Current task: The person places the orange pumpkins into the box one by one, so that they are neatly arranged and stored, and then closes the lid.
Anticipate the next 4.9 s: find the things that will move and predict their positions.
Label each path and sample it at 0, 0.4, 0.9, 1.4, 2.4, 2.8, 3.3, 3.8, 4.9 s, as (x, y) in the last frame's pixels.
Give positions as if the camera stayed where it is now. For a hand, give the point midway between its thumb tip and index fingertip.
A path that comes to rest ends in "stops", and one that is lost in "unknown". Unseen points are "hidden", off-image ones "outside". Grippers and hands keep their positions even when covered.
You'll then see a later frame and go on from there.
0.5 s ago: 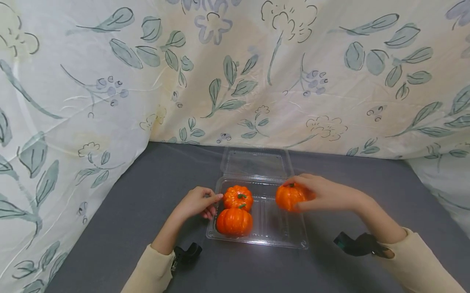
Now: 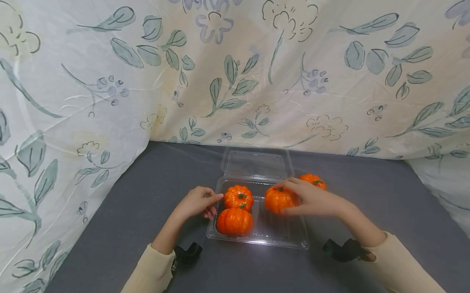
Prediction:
small orange pumpkin: (282, 200) (278, 201) (273, 201) stops
right hand: (278, 201) (274, 203) (270, 203) (269, 205) (270, 206) (270, 205) (273, 200) (278, 199) (299, 213)

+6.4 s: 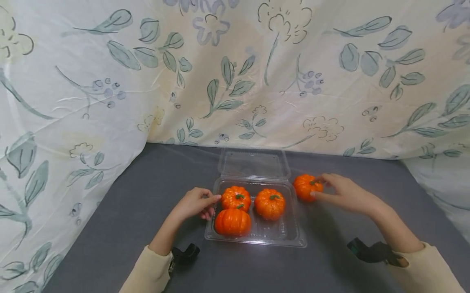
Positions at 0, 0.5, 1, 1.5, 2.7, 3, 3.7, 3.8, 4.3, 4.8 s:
small orange pumpkin: (308, 188) (308, 188) (307, 188) (307, 187) (307, 183) (306, 182) (308, 184) (309, 186) (314, 193) (322, 199)
right hand: (314, 189) (309, 185) (306, 185) (306, 185) (306, 182) (306, 182) (307, 183) (308, 185) (312, 191) (318, 197)

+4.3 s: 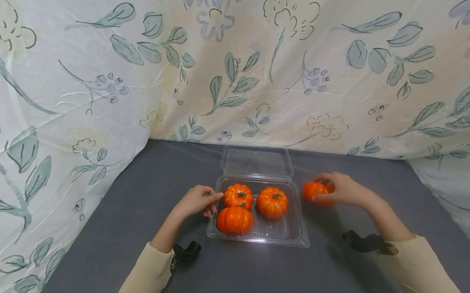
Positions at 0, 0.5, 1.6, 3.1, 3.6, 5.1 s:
small orange pumpkin: (319, 193) (327, 199) (321, 208) (283, 218) (281, 223) (278, 226)
right hand: (316, 191) (322, 196) (318, 207) (281, 217) (277, 221) (278, 223)

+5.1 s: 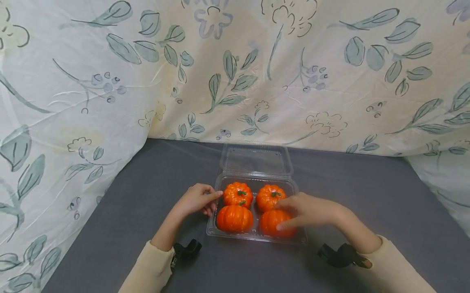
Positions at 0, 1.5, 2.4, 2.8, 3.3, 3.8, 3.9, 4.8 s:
clear plastic box with hinged lid: (256, 192) (256, 192) (257, 183) (257, 182) (258, 197) (257, 203) stops
left hand: (222, 198) (223, 159) (223, 152) (219, 156) (213, 170) (214, 195) (214, 199) (212, 212)
right hand: (277, 220) (296, 161) (296, 157) (303, 153) (307, 168) (308, 198) (307, 204) (303, 227)

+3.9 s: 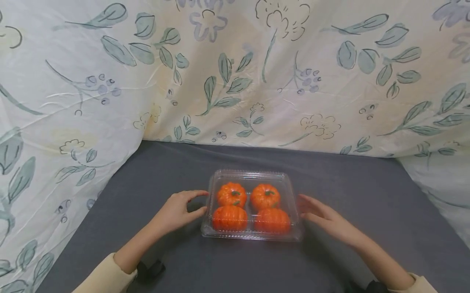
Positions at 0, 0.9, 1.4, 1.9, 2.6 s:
left hand: (209, 201) (207, 214) (207, 233) stops
right hand: (302, 205) (299, 228) (298, 234) (298, 241) (299, 242)

